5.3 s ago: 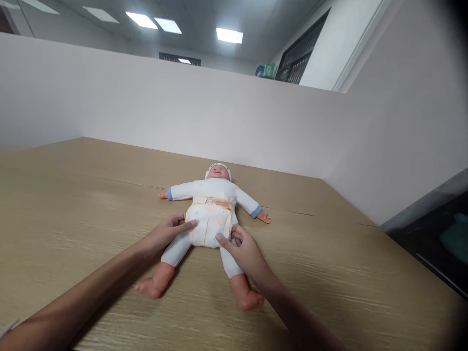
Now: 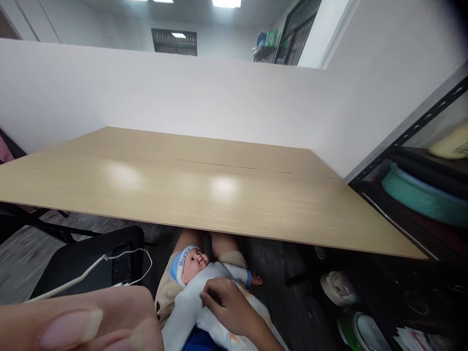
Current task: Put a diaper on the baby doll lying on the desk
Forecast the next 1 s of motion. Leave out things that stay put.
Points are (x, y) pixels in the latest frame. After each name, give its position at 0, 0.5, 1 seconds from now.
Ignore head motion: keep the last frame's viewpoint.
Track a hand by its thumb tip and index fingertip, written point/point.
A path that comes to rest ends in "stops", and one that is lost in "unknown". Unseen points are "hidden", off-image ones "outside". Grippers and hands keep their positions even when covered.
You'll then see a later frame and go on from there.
baby doll in white outfit: (212, 307) (212, 308) (219, 297)
right hand: (200, 292)/(205, 306) (200, 292)/(205, 306) (233, 270)/(231, 285)

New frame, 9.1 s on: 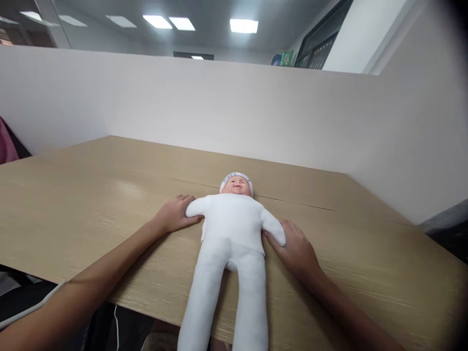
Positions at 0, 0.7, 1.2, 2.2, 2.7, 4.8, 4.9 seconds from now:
baby doll in white outfit: (233, 237) (233, 186) stops
left hand: (201, 215)/(194, 208) (212, 179)/(205, 170) (197, 181)/(196, 172) (187, 185)/(185, 179) (187, 184)/(186, 179) unknown
right hand: (269, 231)/(271, 227) (256, 187)/(261, 183) (266, 193)/(269, 184) (272, 203)/(279, 194) (273, 202)/(280, 193) unknown

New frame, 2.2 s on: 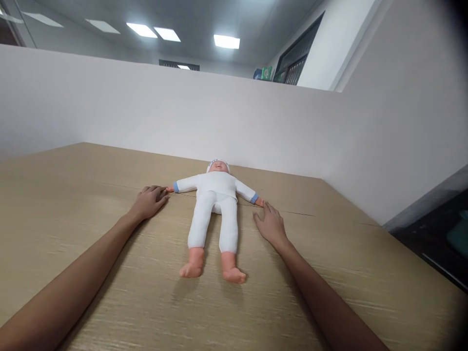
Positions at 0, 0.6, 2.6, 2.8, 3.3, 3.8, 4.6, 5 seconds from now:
baby doll in white outfit: (216, 195) (216, 195) (216, 195) (216, 195) (216, 195) (216, 195) (218, 193) (215, 183)
white diaper with orange print: hidden hidden hidden hidden outside outside (200, 339) (204, 310)

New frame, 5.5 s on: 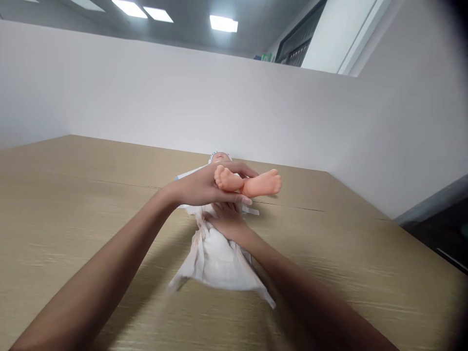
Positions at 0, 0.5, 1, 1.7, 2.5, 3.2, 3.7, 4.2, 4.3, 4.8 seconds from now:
baby doll in white outfit: (219, 180) (218, 178) (227, 187) (224, 190) (225, 191) (223, 199) stops
white diaper with orange print: (218, 249) (221, 233) (226, 235) (226, 235) (226, 235) (224, 243) (228, 224) (223, 208) (222, 208) (220, 211)
left hand: (251, 204)/(263, 185) (246, 201)/(257, 181) (249, 230)/(255, 207) (186, 257)/(201, 240) (187, 244)/(207, 241) (197, 262)/(199, 259) (210, 200)/(209, 207) (215, 178)/(212, 191) stops
right hand: (205, 213)/(207, 200) (223, 205)/(218, 197) (257, 230)/(261, 208) (257, 248)/(242, 243) (261, 244)/(243, 242) (259, 267)/(234, 249) (255, 216)/(239, 210) (235, 185)/(229, 194) (236, 185)/(233, 194) (226, 192)/(217, 180)

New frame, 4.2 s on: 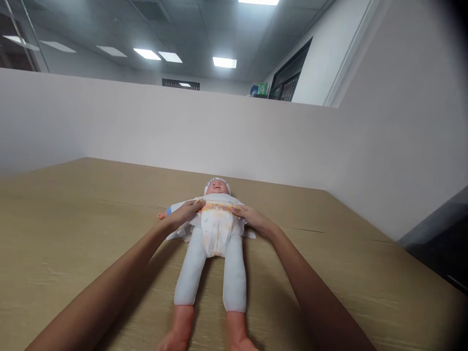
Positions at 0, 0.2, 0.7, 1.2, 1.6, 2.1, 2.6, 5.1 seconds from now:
white diaper with orange print: (216, 228) (216, 227) (213, 231) (217, 231) (215, 238) (212, 241) (212, 243) (212, 234)
right hand: (227, 206)/(224, 214) (229, 206)/(227, 214) (218, 212)/(211, 201) (249, 228)/(247, 223) (249, 234)/(253, 235) (247, 239)/(257, 248) (240, 213)/(246, 225) unknown

